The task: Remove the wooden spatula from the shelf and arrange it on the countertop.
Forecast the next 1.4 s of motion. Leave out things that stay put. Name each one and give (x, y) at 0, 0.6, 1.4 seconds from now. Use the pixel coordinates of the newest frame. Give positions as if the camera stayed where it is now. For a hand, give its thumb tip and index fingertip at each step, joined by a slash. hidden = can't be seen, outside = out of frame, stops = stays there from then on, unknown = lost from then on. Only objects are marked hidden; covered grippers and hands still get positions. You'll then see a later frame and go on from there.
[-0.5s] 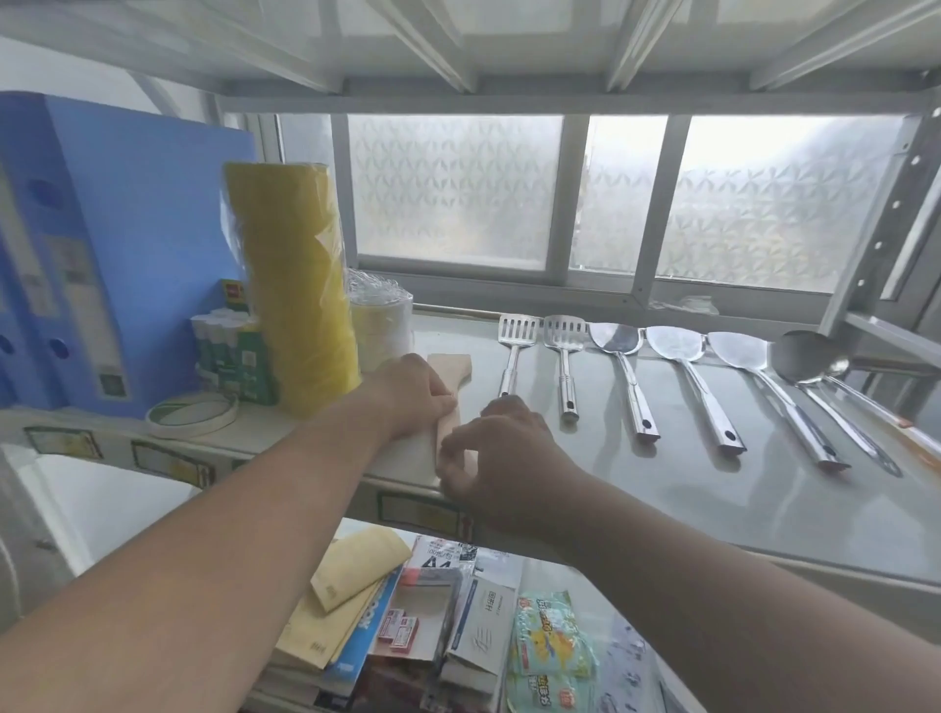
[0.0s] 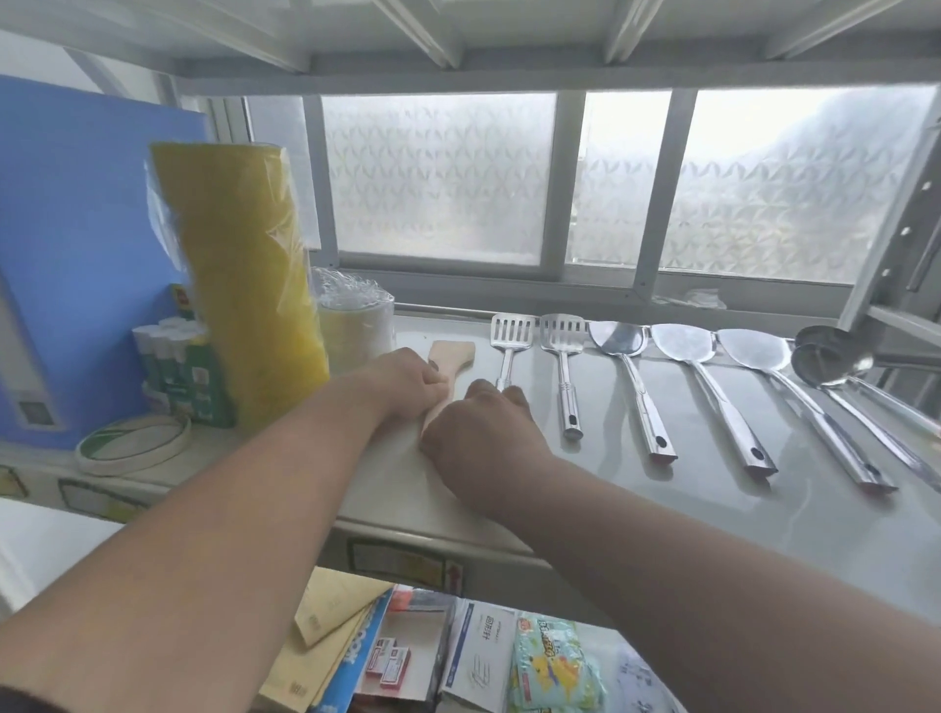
wooden spatula: (443, 384) (457, 348) (456, 349)
left hand: (445, 388)/(440, 403) (452, 370)/(452, 383) (441, 366)/(440, 377)
right hand: (450, 436)/(436, 445) (438, 391)/(422, 399) (446, 390)/(427, 398)

